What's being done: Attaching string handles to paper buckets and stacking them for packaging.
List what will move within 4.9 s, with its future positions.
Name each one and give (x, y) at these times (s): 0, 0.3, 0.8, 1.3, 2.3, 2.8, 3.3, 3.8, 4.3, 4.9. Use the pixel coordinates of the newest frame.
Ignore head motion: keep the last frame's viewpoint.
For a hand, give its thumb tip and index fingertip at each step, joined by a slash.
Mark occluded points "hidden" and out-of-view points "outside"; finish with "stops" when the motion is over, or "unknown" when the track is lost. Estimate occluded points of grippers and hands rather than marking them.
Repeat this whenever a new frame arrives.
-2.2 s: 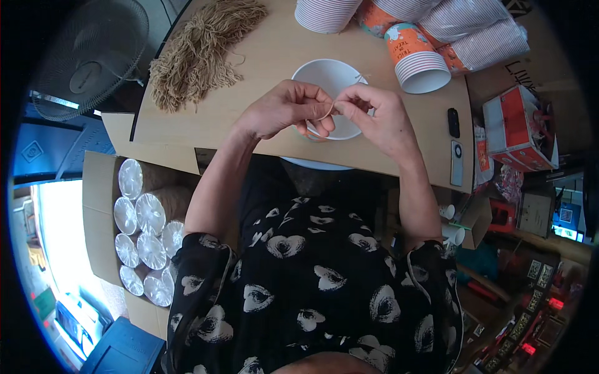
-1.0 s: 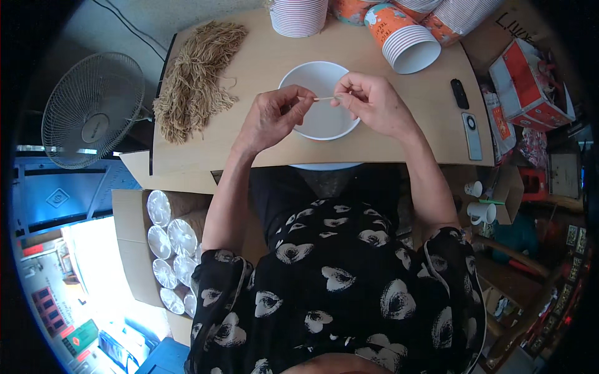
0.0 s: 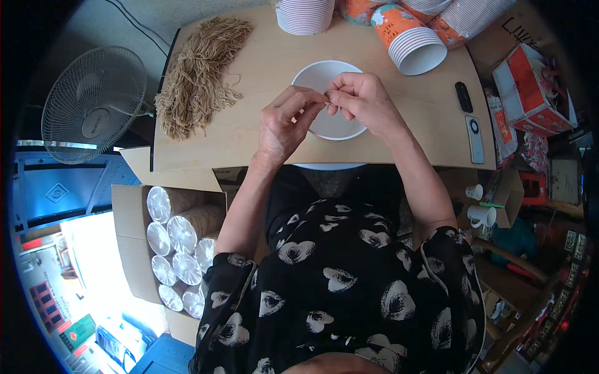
tan string handle: (328, 101) (329, 95) (346, 97) (335, 101) (344, 105) (339, 109) (338, 106) (340, 111) (341, 110) (353, 117)
left hand: (320, 106)/(321, 100) (312, 104)/(311, 98) (320, 106)/(323, 99) (319, 105)/(322, 99) (331, 110)/(334, 107) (333, 114)/(331, 109) (331, 111)/(328, 108) (329, 110)/(330, 101) (329, 117)/(332, 89) (343, 120)/(342, 117)
right hand: (329, 94)/(326, 96) (340, 88)/(336, 87) (334, 115)/(338, 106) (336, 111)/(337, 110) (353, 97)/(347, 95) (342, 111)/(338, 109) (352, 100)/(345, 100) (346, 105)/(344, 108) (350, 101)/(348, 103) (363, 118)/(364, 117)

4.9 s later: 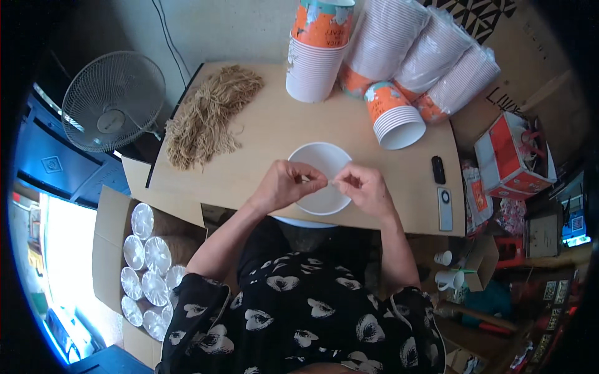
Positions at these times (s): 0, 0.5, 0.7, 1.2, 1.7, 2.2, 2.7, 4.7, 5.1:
orange paper bucket: (320, 178) (320, 178) (331, 171) outside (323, 10) (324, 22) (324, 25) hidden hidden
tan string handle: (331, 181) (360, 176) (355, 176) (337, 96) (320, 37) hidden hidden hidden hidden
orange paper bucket: hidden hidden hidden hidden hidden hidden (406, 130) (343, 152) (343, 152)
tan string handle: hidden hidden hidden hidden hidden hidden hidden (271, 170) (300, 201)
left hand: (321, 183)/(321, 181) (293, 196)/(301, 191) (292, 192)/(310, 187) outside (276, 8)/(269, 11) (328, 3)/outside (397, 116)/(404, 106) (307, 217)/(307, 216) (338, 254)/(342, 249)
right hand: (338, 183)/(340, 183) (383, 174)/(381, 173) (391, 175)/(387, 172) (405, 194)/(401, 189) (391, 204)/(388, 205) (386, 205)/(383, 208) (409, 122)/(400, 121) unknown

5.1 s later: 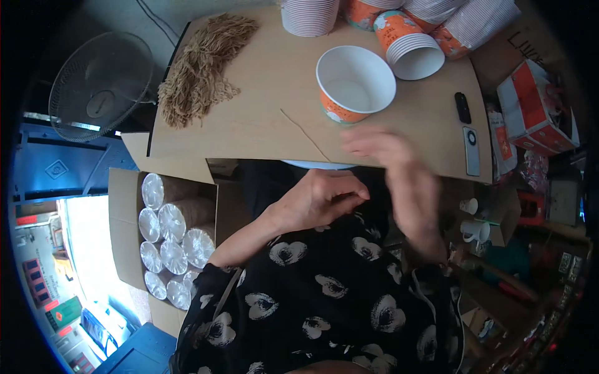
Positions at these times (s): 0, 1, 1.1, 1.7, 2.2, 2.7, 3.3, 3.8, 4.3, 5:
orange paper bucket: (355, 84) (355, 84) (362, 75) (350, 99) (351, 100) (342, 111) stops
tan string handle: (304, 134) (400, 174) (402, 173) (379, 107) (353, 149) hidden hidden hidden hidden hidden
left hand: (360, 202)/(363, 195) (380, 121)/(380, 106) (377, 119)/(381, 102) (332, 95)/(334, 88) (321, 107)/(329, 96) (314, 111)/(323, 106) (314, 112)/(325, 102) (312, 113)/(321, 105) (311, 115)/(320, 106) (319, 103)/(320, 105)
right hand: (398, 167)/(364, 153) (421, 161)/(418, 159) (423, 154)/(422, 151) (384, 113)/(381, 111) (384, 105)/(390, 101) (350, 119)/(354, 117) (341, 128)/(347, 126) (338, 132)/(343, 127) (338, 132)/(343, 129) (336, 134)/(339, 131)

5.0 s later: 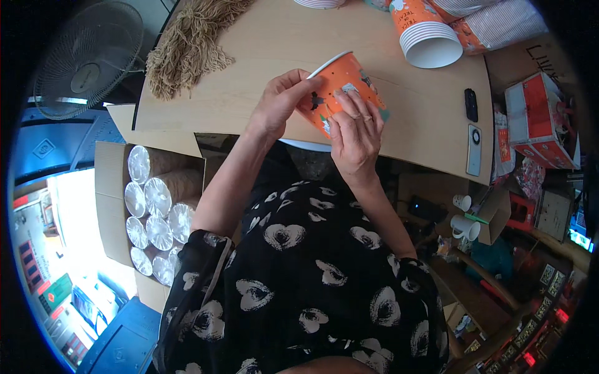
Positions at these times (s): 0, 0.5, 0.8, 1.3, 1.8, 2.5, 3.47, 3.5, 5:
orange paper bucket: (343, 94) (307, 58) (316, 68) (315, 68) (315, 65) (335, 64) (346, 59) (346, 59) (305, 42)
tan string handle: hidden (358, 103) (331, 85) (330, 84) (337, 95) (365, 130) (370, 127) (370, 127) (380, 80)
left hand: (317, 83)/(318, 84) (304, 84)/(311, 61) (306, 88)/(308, 72) (309, 91)/(309, 77) (324, 104)/(331, 92) (355, 106)/(361, 98) (363, 103)/(364, 97) (363, 103)/(365, 97) (324, 82)/(324, 73)
right hand: (334, 118)/(338, 116) (360, 115)/(361, 107) (335, 95)/(338, 90) (334, 91)/(334, 89) (338, 97)/(340, 96) (378, 103)/(379, 97) (381, 91)/(382, 90) (383, 89)/(384, 90) (418, 87)/(412, 92)

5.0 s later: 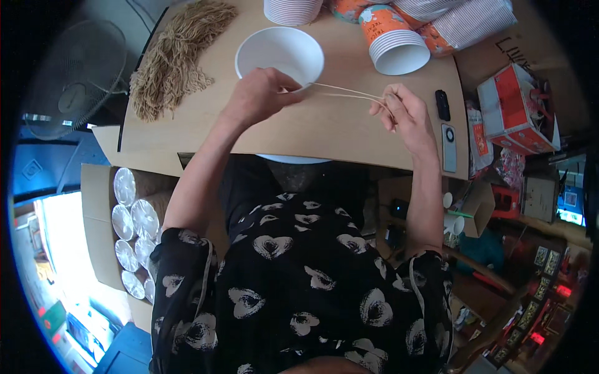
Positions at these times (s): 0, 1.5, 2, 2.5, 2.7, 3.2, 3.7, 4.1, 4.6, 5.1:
tan string handle: (351, 92) (359, 90) (353, 96) (343, 96) (341, 94) (333, 81) (335, 84) (339, 91) (346, 94) (339, 97)
left hand: (299, 97)/(298, 88) (348, 88)/(349, 94) (331, 93)/(340, 82) (328, 91)/(332, 82) (325, 90)/(326, 85) (323, 81)/(326, 81) (327, 86)/(329, 84) (332, 94)/(334, 88) (325, 92)/(329, 91) (321, 94)/(325, 92)
right hand: (387, 94)/(381, 99) (372, 88)/(372, 89) (355, 82)/(353, 82) (341, 85)/(340, 87) (341, 87)/(338, 89) (333, 98)/(337, 84) (338, 87)/(337, 89) (343, 85)/(339, 89) (351, 82)/(344, 86) (342, 91)/(335, 91)

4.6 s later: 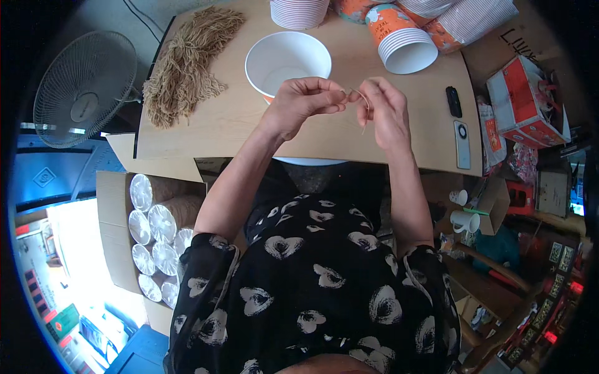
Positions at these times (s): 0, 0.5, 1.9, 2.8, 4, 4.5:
tan string handle: (358, 94) (351, 98) (345, 108) (343, 103) (362, 105) (379, 120)
left hand: (337, 94)/(341, 93) (334, 96)/(338, 93) (335, 106)/(330, 105) (332, 107)/(335, 93) (332, 106)/(349, 84) (353, 114)/(353, 110)
right hand: (362, 83)/(355, 87) (354, 92)/(347, 93) (353, 100)/(347, 104) (350, 101)/(345, 99) (371, 110)/(370, 111) (408, 133)/(406, 132)

